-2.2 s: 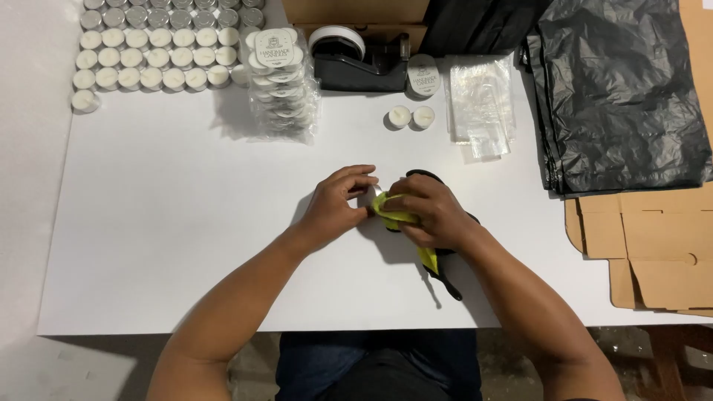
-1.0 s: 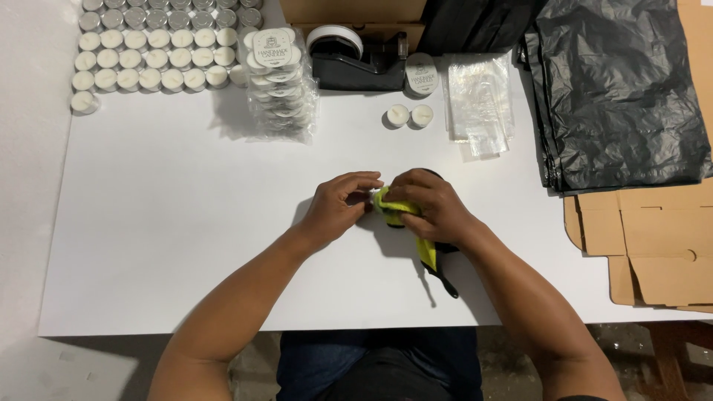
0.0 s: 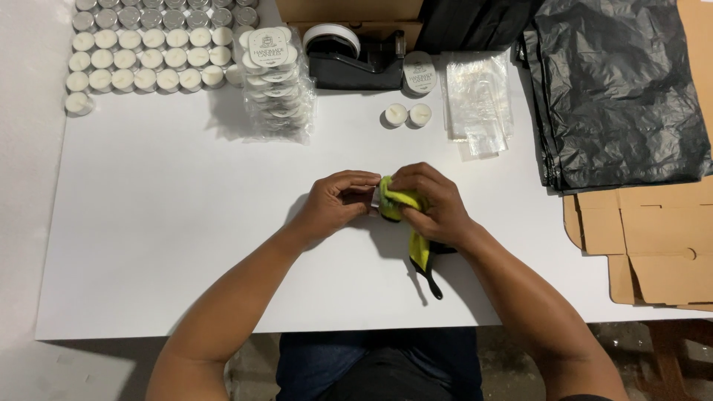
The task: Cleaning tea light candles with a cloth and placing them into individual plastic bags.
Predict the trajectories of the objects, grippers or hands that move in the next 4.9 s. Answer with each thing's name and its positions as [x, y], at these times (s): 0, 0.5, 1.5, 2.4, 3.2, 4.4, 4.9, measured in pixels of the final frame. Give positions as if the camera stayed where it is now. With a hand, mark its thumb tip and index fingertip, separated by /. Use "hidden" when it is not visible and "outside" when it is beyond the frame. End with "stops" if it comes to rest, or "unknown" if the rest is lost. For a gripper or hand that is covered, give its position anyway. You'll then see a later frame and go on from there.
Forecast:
right hand: [401, 200]/[390, 188] [400, 200]/[389, 187] [400, 204]/[389, 192] [398, 213]/[388, 205] [400, 207]/[388, 196] stops

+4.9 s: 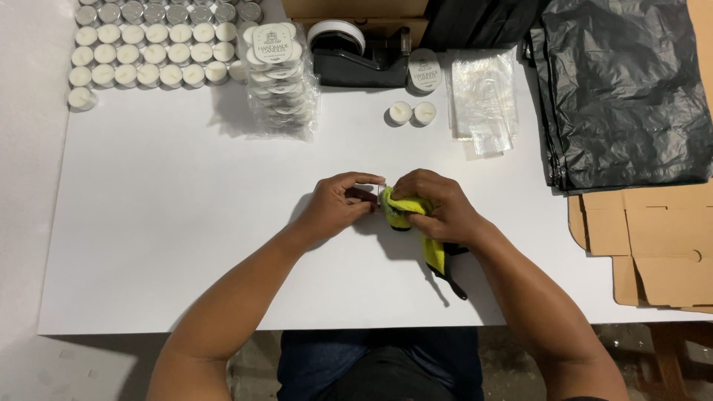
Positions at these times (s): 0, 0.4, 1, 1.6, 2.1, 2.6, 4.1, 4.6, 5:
right hand: [403, 209]/[394, 196] [408, 199]/[397, 183] [409, 196]/[400, 181] [408, 197]/[398, 184] [407, 196]/[397, 183] [408, 197]/[398, 184] [404, 210]/[392, 199] stops

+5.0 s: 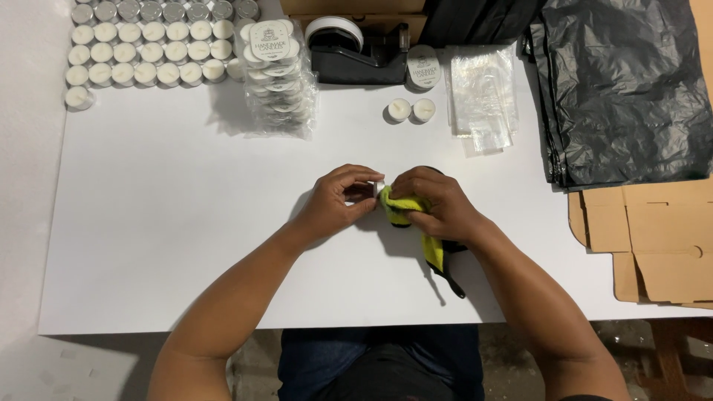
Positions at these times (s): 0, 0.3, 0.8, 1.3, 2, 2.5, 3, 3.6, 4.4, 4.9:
yellow and black cloth: [408, 208] [406, 210] [410, 211] [420, 189] [415, 190] [416, 198] [423, 186] [424, 188] [420, 193] [404, 191]
white tea light candle: [379, 190] [379, 190] [382, 188] [369, 126] [378, 110] stops
white tea light candle: [78, 97] [78, 97] [78, 97] [78, 97] [78, 97] [57, 142] [139, 147] [270, 201] [357, 174] [377, 177]
left hand: [378, 203]/[381, 177] [379, 209]/[381, 181] [379, 200]/[385, 173] [374, 138]/[369, 114] [260, 185]/[257, 185] [88, 144]/[65, 137] [161, 144]/[150, 142] [293, 197]/[292, 177] [369, 177]/[371, 152] [380, 185]/[382, 159]
right hand: [403, 206]/[392, 196] [401, 208]/[389, 198] [403, 208]/[392, 201] [417, 184]/[408, 171] [412, 186]/[403, 173] [416, 196]/[405, 181] [426, 188]/[416, 170] [426, 188]/[414, 171] [421, 196]/[408, 171] [402, 185]/[393, 169]

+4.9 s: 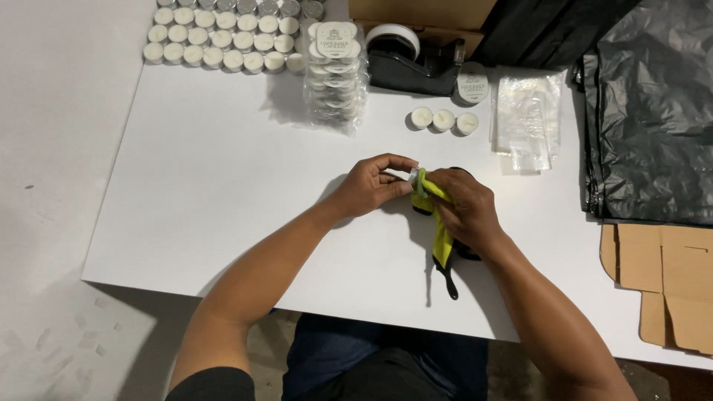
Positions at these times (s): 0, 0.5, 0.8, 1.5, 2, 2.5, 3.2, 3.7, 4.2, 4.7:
left hand: [411, 188]/[417, 164] [404, 191]/[413, 168] [404, 194]/[413, 171] [410, 196]/[416, 168] [410, 186]/[413, 171] [412, 200]/[416, 173] stops
right hand: [433, 192]/[426, 175] [430, 201]/[422, 187] [424, 205]/[419, 192] [428, 202]/[423, 186] [425, 203]/[419, 187] [431, 189]/[430, 175] [429, 203]/[422, 189] [432, 190]/[428, 176] [427, 210]/[422, 198] [430, 199]/[427, 186]

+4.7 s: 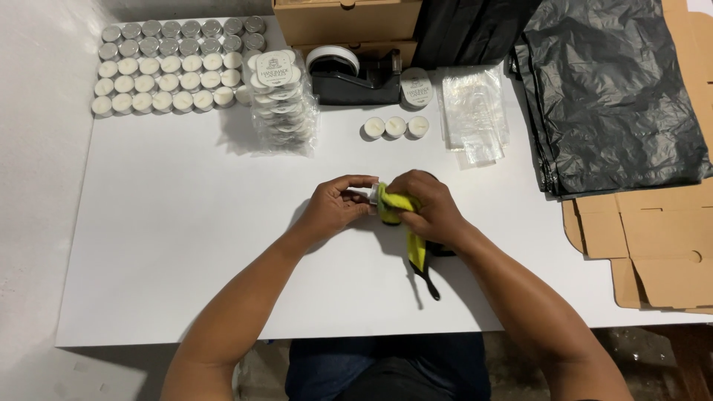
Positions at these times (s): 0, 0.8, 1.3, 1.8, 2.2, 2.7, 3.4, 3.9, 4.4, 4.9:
right hand: [394, 205]/[388, 193] [395, 205]/[388, 193] [396, 216]/[387, 205] [396, 205]/[389, 193] [394, 217]/[386, 208] [396, 206]/[387, 193] [396, 214]/[387, 203] [392, 212]/[387, 202] [398, 200]/[391, 186] [397, 207]/[388, 194]

